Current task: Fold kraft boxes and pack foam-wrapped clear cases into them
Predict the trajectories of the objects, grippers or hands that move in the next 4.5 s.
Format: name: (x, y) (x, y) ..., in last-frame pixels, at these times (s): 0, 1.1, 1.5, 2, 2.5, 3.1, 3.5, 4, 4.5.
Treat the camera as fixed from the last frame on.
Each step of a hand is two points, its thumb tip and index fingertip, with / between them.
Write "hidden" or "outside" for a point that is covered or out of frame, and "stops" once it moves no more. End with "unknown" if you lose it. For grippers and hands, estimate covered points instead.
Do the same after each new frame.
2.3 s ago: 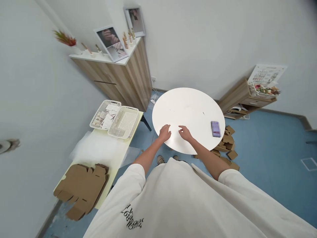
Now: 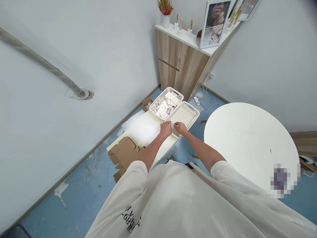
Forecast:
small clear plastic case: (173, 126) (198, 123) (225, 138) (238, 155) (238, 155) (240, 151) (243, 154) (239, 153) (237, 148)
left hand: (170, 127)/(172, 124) (196, 126)/(198, 119) (227, 142)/(230, 137) (240, 161)/(240, 155) (239, 161)/(239, 156) (242, 156)/(243, 147) (245, 157)/(248, 151) (240, 163)/(242, 157) (237, 161)/(241, 155)
right hand: (175, 125)/(174, 125) (206, 125)/(204, 123) (236, 143)/(235, 142) (247, 164)/(245, 159) (250, 161)/(247, 155) (253, 159)/(251, 152) (255, 161)/(254, 154) (247, 166)/(244, 159) (242, 165)/(240, 154)

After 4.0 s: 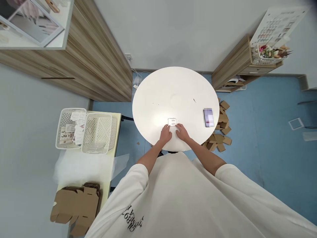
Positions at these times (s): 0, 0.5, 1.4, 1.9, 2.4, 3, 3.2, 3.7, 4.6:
small clear plastic case: (172, 122) (168, 119) (163, 115) stops
white foam wrap sheet: (83, 167) (83, 167) (83, 167) (83, 167) (83, 167) (83, 167) (83, 167) (83, 167) (92, 168)
left hand: (170, 133)/(171, 126) (167, 134)/(170, 125) (155, 138)/(159, 128) (152, 149)/(153, 139) (140, 172)/(139, 162) (110, 184)/(111, 175) (104, 184)/(105, 176) (97, 177)/(97, 168) (94, 201)/(93, 190)
right hand: (178, 131)/(175, 125) (174, 133)/(170, 124) (170, 139)/(170, 130) (166, 145)/(163, 139) (152, 163)/(148, 157) (122, 175)/(119, 170) (117, 173)/(115, 170) (115, 173)/(114, 168) (91, 170)/(90, 160)

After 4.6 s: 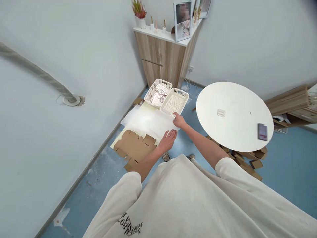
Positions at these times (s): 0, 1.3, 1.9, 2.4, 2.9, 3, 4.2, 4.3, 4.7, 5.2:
small clear plastic case: (221, 113) (221, 113) (221, 113) (221, 113) (220, 112) (221, 113) (233, 125) stops
white foam wrap sheet: (159, 124) (234, 131) (237, 129) (236, 121) (235, 118) (234, 117) (240, 119) (240, 119) (240, 120) (242, 118)
left hand: (172, 141)/(178, 131) (238, 142)/(234, 138) (229, 136)/(233, 131) (229, 125)/(233, 122) (226, 117)/(230, 113) (225, 115)/(228, 111) (235, 126)/(239, 124) (234, 125)/(238, 124) (234, 125)/(238, 124) (238, 122)/(236, 120)
right hand: (173, 120)/(173, 114) (250, 139)/(249, 137) (237, 142)/(236, 134) (232, 135)/(237, 128) (225, 126)/(234, 122) (224, 125)/(234, 122) (239, 136)/(237, 133) (238, 137)/(237, 134) (240, 137)/(237, 135) (244, 129)/(242, 130)

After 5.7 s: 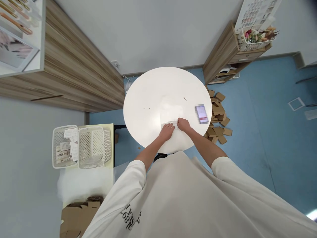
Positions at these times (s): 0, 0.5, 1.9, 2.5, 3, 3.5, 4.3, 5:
white foam wrap sheet: (170, 118) (174, 120) (167, 122) (170, 123) (167, 122) (165, 125) (161, 123) (166, 119)
left hand: (170, 131)/(174, 129) (170, 130)/(174, 124) (164, 128)/(166, 121) (167, 130)/(168, 122) (166, 130)/(169, 125) (160, 132)/(164, 125) (161, 126)/(157, 124) (167, 127)/(168, 125)
right hand: (178, 122)/(178, 124) (179, 126)/(178, 121) (171, 123)/(170, 119) (177, 126)/(180, 125) (176, 127)/(177, 126) (170, 128)/(168, 127) (170, 130)/(166, 124) (171, 130)/(168, 122)

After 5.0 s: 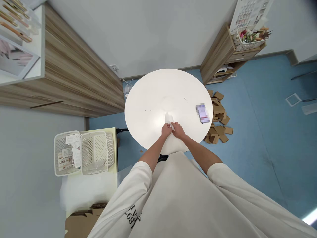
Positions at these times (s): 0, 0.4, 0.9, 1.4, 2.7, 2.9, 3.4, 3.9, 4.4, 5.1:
white foam wrap sheet: (169, 120) (170, 120) (172, 121) (170, 127) (168, 125) (163, 124) (143, 121) (139, 120) stops
left hand: (170, 128)/(170, 125) (168, 130)/(171, 125) (169, 131)/(173, 123) (171, 137)/(172, 133) (167, 139)/(170, 129) (162, 138)/(164, 128) (141, 133)/(143, 124) (136, 133)/(138, 123) (143, 136)/(143, 126) (149, 168)/(146, 160)
right hand: (174, 130)/(171, 123) (177, 132)/(171, 127) (177, 133)/(172, 126) (175, 135)/(172, 133) (172, 132)/(171, 126) (167, 132)/(165, 125) (148, 129)/(144, 122) (146, 131)/(142, 123) (157, 135)/(154, 129) (159, 162)/(156, 156)

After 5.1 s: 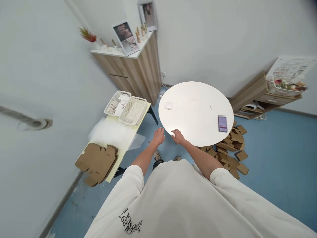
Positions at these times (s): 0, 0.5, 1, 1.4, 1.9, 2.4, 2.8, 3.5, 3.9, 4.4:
flat kraft box blank: (97, 162) (97, 162) (102, 157) (101, 157) (92, 160) (106, 132) (155, 120) (188, 126) (190, 117) (190, 116)
left hand: (164, 135)/(164, 129) (126, 152)/(124, 147) (106, 174)/(102, 169) (98, 176)/(100, 171) (84, 179)/(87, 172) (101, 154)/(97, 144) (153, 136)/(154, 126) (185, 139)/(187, 134) (182, 126)/(187, 124) (183, 124)/(186, 123)
right hand: (173, 136)/(172, 132) (135, 146)/(134, 143) (110, 162)/(107, 160) (110, 162)/(108, 161) (93, 162)/(91, 162) (109, 143)/(102, 139) (163, 130)/(158, 123) (195, 140)/(192, 135) (194, 129)/(192, 125) (194, 127)/(192, 127)

